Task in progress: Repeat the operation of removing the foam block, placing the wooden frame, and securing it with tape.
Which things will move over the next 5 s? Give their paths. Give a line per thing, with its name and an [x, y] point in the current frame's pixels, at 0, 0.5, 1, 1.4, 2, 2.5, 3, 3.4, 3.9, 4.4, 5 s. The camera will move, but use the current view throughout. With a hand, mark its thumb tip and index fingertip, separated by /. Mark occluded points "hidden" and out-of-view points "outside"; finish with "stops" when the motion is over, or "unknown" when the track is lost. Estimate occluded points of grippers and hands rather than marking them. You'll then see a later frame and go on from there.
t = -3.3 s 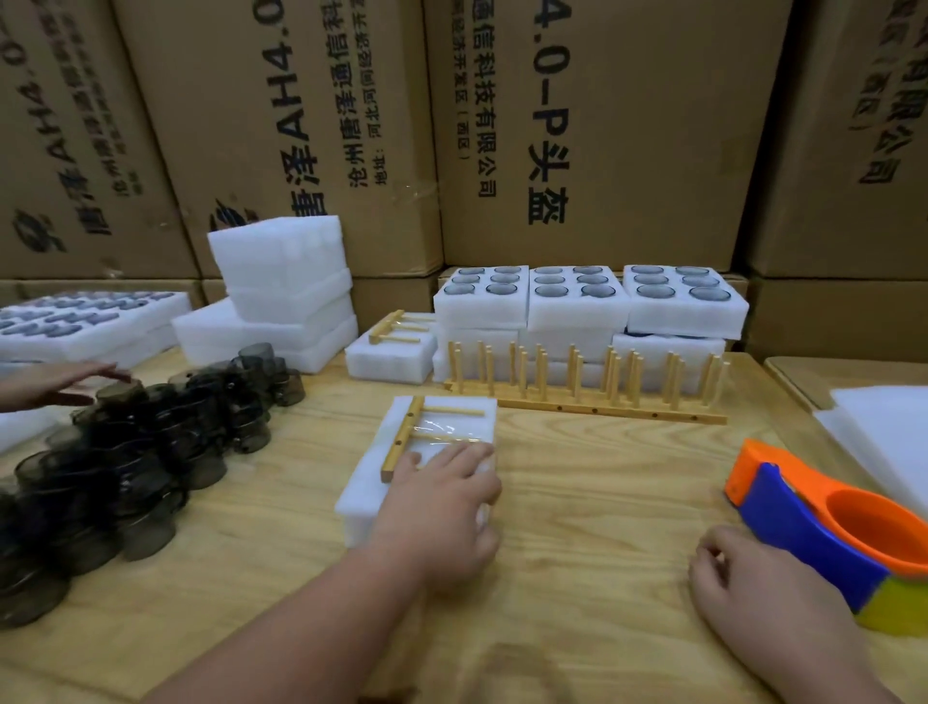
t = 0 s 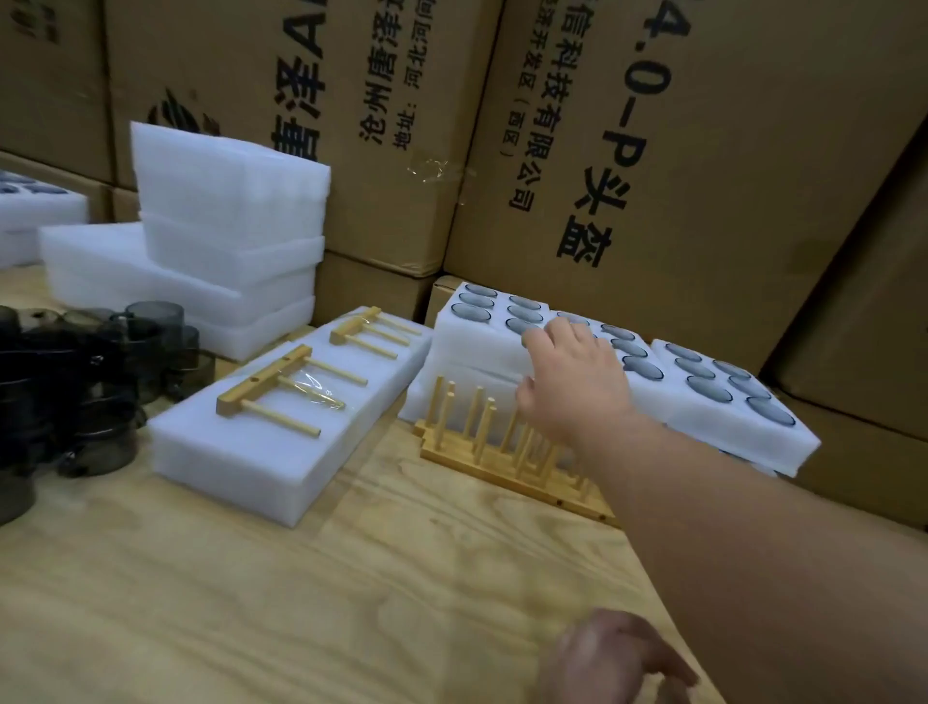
white foam block holding six glass cups: [490, 327] [484, 321] [617, 255] [740, 598] outside outside outside outside outside outside outside
thin white foam sheet: outside outside outside outside outside outside outside outside outside outside [741, 671]
right hand: [530, 382]/[533, 354] [474, 347]/[470, 319] [581, 316]/[585, 268] outside/[684, 645] outside outside outside outside outside outside outside

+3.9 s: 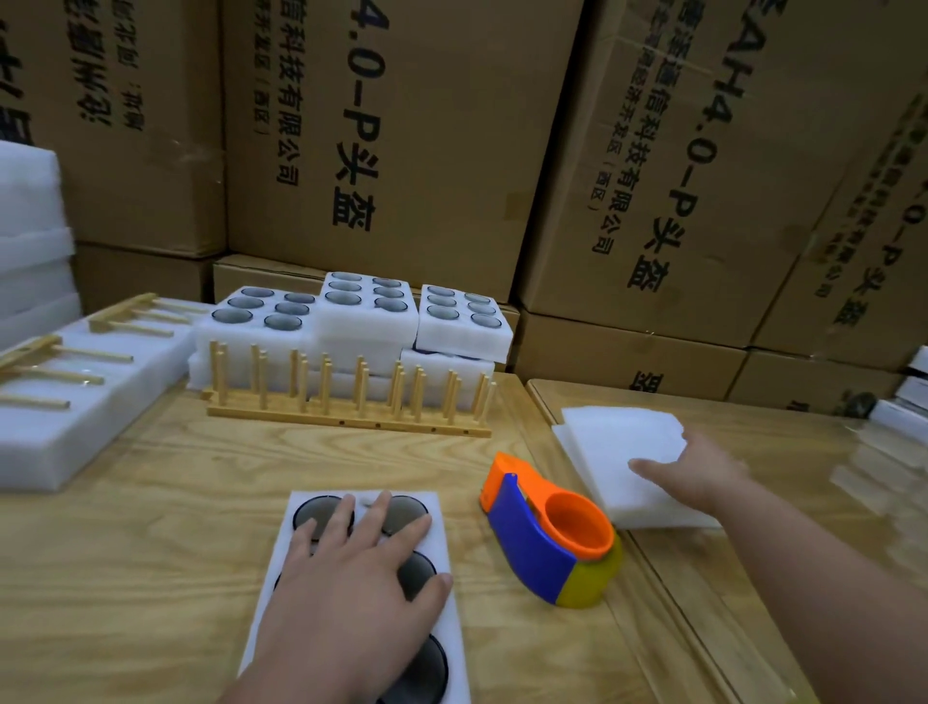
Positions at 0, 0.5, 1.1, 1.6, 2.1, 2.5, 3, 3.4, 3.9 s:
white foam block holding six glass cups: [362, 602] [362, 605] [381, 639] [382, 642] [362, 685] [362, 685] outside outside outside
thin white foam sheet: [634, 457] [642, 412] [407, 469] [426, 499] [405, 522] [405, 538] [368, 586] [371, 609] [372, 601]
left hand: [446, 565]/[431, 491] [448, 566]/[430, 494] [443, 566]/[428, 494] [389, 552]/[406, 536] [282, 474]/[318, 460] [264, 474]/[304, 455] [231, 558]/[272, 540] [235, 563]/[280, 562] [251, 587]/[283, 554]
right hand: [631, 457]/[686, 436] [676, 400]/[702, 384] [463, 489]/[469, 468] [464, 528]/[479, 499] [457, 539]/[467, 502] [462, 546]/[464, 511] [465, 535]/[443, 536] [462, 537]/[457, 570] [442, 546]/[442, 534]

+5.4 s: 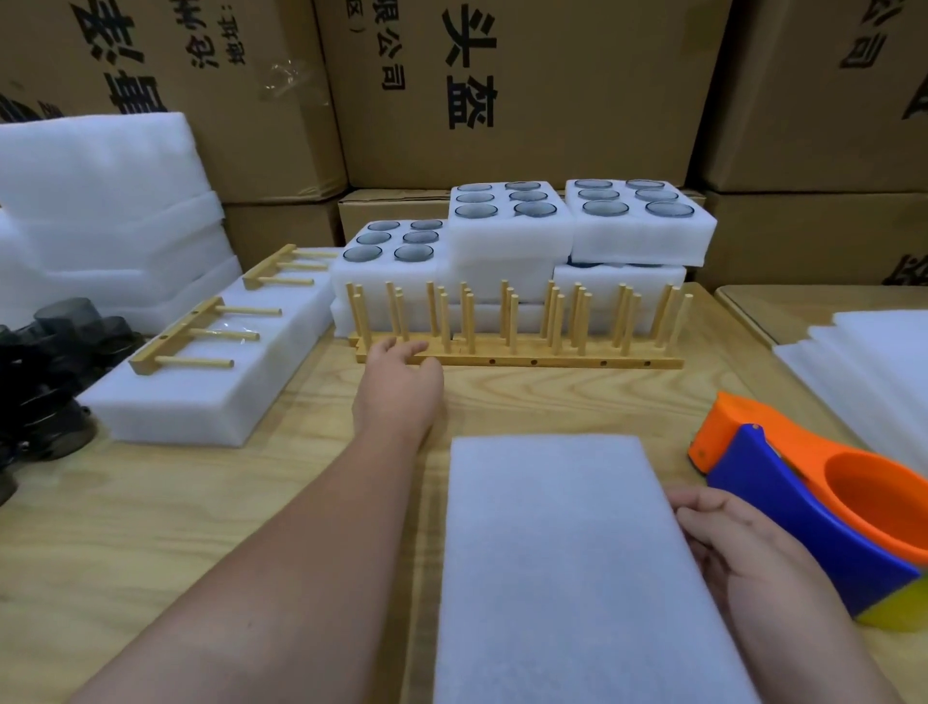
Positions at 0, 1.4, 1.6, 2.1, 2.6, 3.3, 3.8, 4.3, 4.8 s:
thin white foam sheet: [573, 573] [589, 621] [588, 619] [597, 632] [599, 643] [602, 646] [605, 679] outside outside
wooden rack with three pegs: [406, 337] [348, 501] [381, 485] [523, 587] [561, 619] [583, 575] [573, 571] stops
orange and blue tape dispenser: [819, 508] [819, 508] [819, 508] [819, 508] [819, 508] [819, 508] [819, 508] [794, 501] [857, 427]
left hand: [424, 363]/[429, 344] [337, 445]/[318, 448] [361, 464]/[356, 454] [565, 479]/[595, 446] [517, 585]/[525, 473] [567, 550]/[562, 437] [441, 545]/[455, 497] [451, 558]/[480, 536] [406, 525]/[422, 490]
right hand: [664, 523]/[648, 510] [686, 525]/[673, 503] [687, 528]/[671, 502] [685, 525]/[670, 504] [680, 516]/[660, 511] [661, 522]/[654, 496] [677, 517]/[660, 505] [768, 501]/[839, 492] [880, 440]/[833, 457]

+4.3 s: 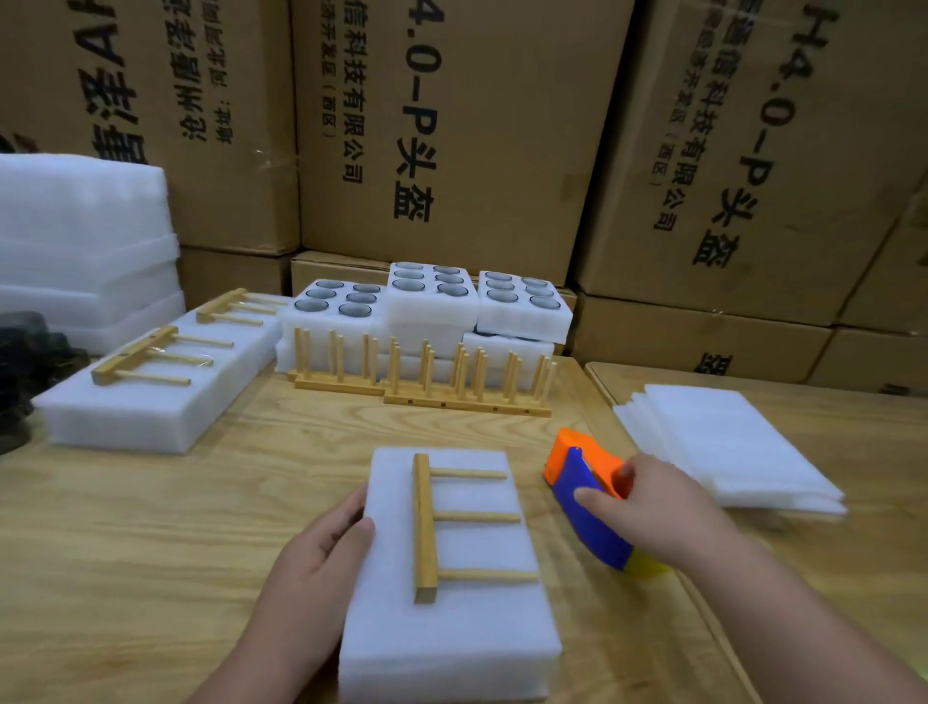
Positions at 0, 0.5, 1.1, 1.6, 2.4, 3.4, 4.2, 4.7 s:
orange and blue tape dispenser: [602, 501] [619, 440] [517, 433] [543, 432] [557, 449] [492, 439] [518, 419] [518, 420]
left hand: [368, 520]/[391, 488] [339, 493]/[355, 465] [546, 610]/[449, 382] [488, 545]/[431, 335] [502, 515]/[516, 439] [432, 437]/[423, 444] [293, 415]/[298, 424] [236, 427]/[240, 434]
right hand: [576, 490]/[619, 488] [607, 437]/[594, 451] [577, 419]/[502, 409] [546, 522]/[516, 458] [554, 528]/[548, 478] [504, 515]/[524, 489] [567, 443]/[552, 408] [555, 446]/[564, 416]

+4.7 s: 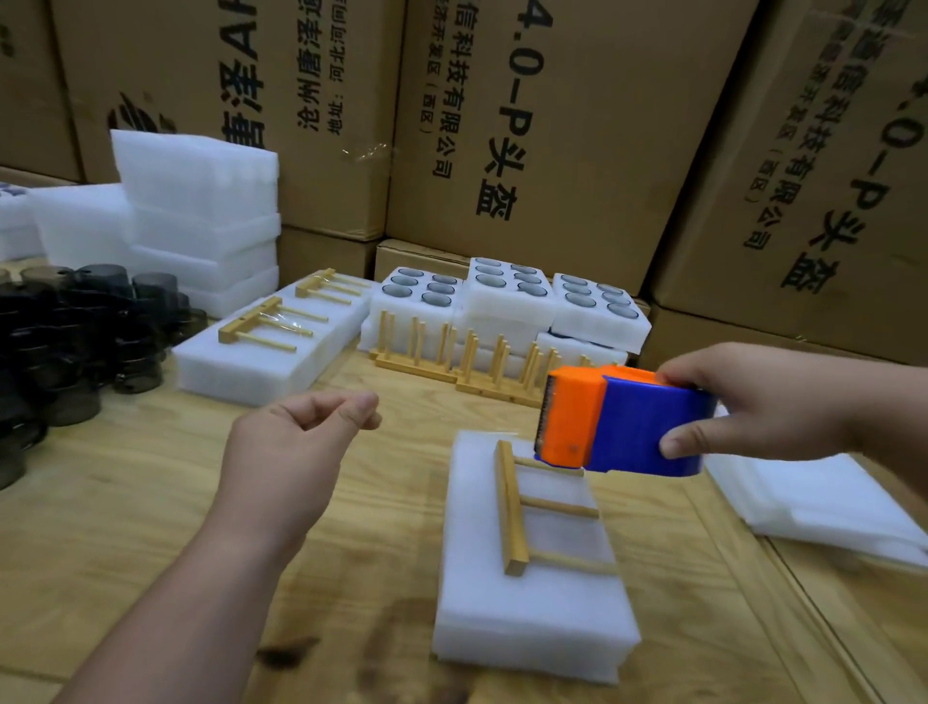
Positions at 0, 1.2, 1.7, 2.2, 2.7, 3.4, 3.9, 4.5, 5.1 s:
white foam block holding six glass cups: [528, 653] [528, 653] [528, 653] [530, 650] [543, 646] [557, 653] stops
wooden rack with three pegs: [534, 504] [534, 504] [534, 504] [530, 504] [552, 517] [582, 533] [554, 500] [538, 479] [535, 479]
orange and blue tape dispenser: [624, 421] [588, 338] [628, 370] [654, 464] [632, 499] [634, 508] [710, 540] [682, 545] [720, 602]
left hand: [368, 394]/[374, 401] [429, 520]/[433, 544] [422, 488]/[421, 481] [536, 524]/[487, 444] [608, 538]/[554, 434] [617, 523]/[565, 444] [624, 533]/[589, 455] [636, 546]/[608, 472] [635, 544]/[604, 476]
right hand: [659, 449]/[665, 423] [514, 290]/[551, 298] [575, 326]/[613, 337] [623, 428]/[674, 436] [640, 475]/[635, 448] [681, 538]/[641, 447] [758, 567]/[702, 479] [719, 542]/[640, 482] [751, 582]/[672, 539]

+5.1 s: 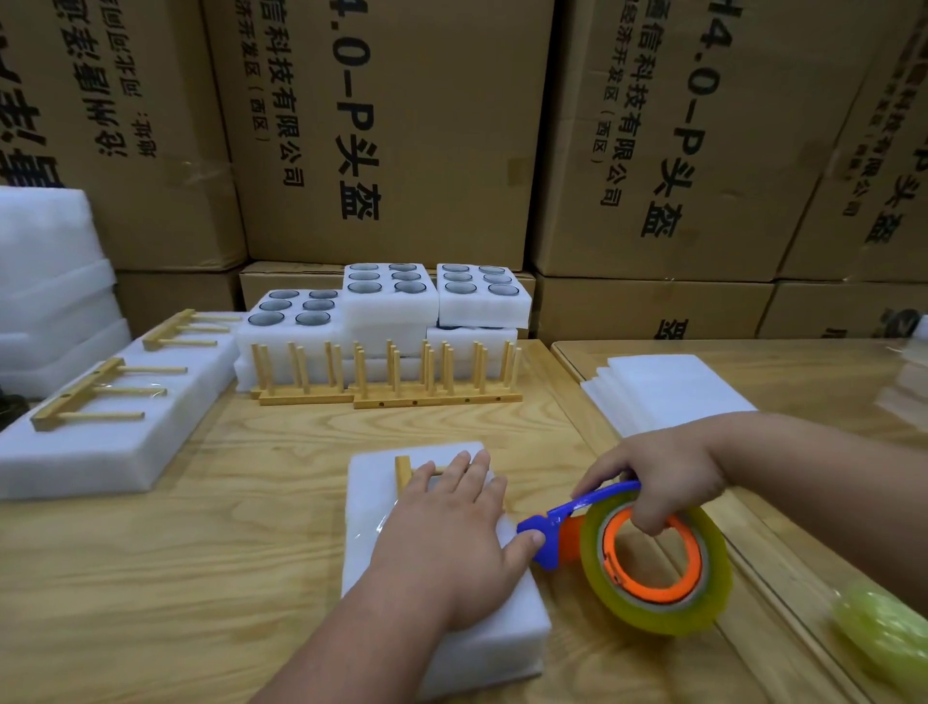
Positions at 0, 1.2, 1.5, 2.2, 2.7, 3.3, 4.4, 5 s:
white foam block holding six glass cups: [483, 665] [482, 666] [478, 663] [330, 681] [82, 680] outside outside outside
thin white foam sheet: [442, 549] [444, 548] [443, 547] [380, 540] [198, 535] outside outside outside
wooden rack with three pegs: [420, 494] [420, 490] [417, 496] [389, 520] [200, 509] outside outside outside
orange and blue tape dispenser: [631, 549] [584, 475] stops
left hand: [535, 527]/[502, 463] [499, 513]/[499, 452] [500, 515]/[501, 450] [507, 680]/[478, 580] [287, 621]/[294, 553] outside/[18, 593] [80, 666]/[142, 616] [342, 557]/[327, 493]
right hand: [642, 529]/[574, 506] [498, 485]/[495, 452] [519, 499]/[522, 432] [469, 511]/[446, 485] [458, 528]/[436, 520] [463, 528]/[443, 533] [446, 546]/[428, 551] [401, 511]/[407, 475]

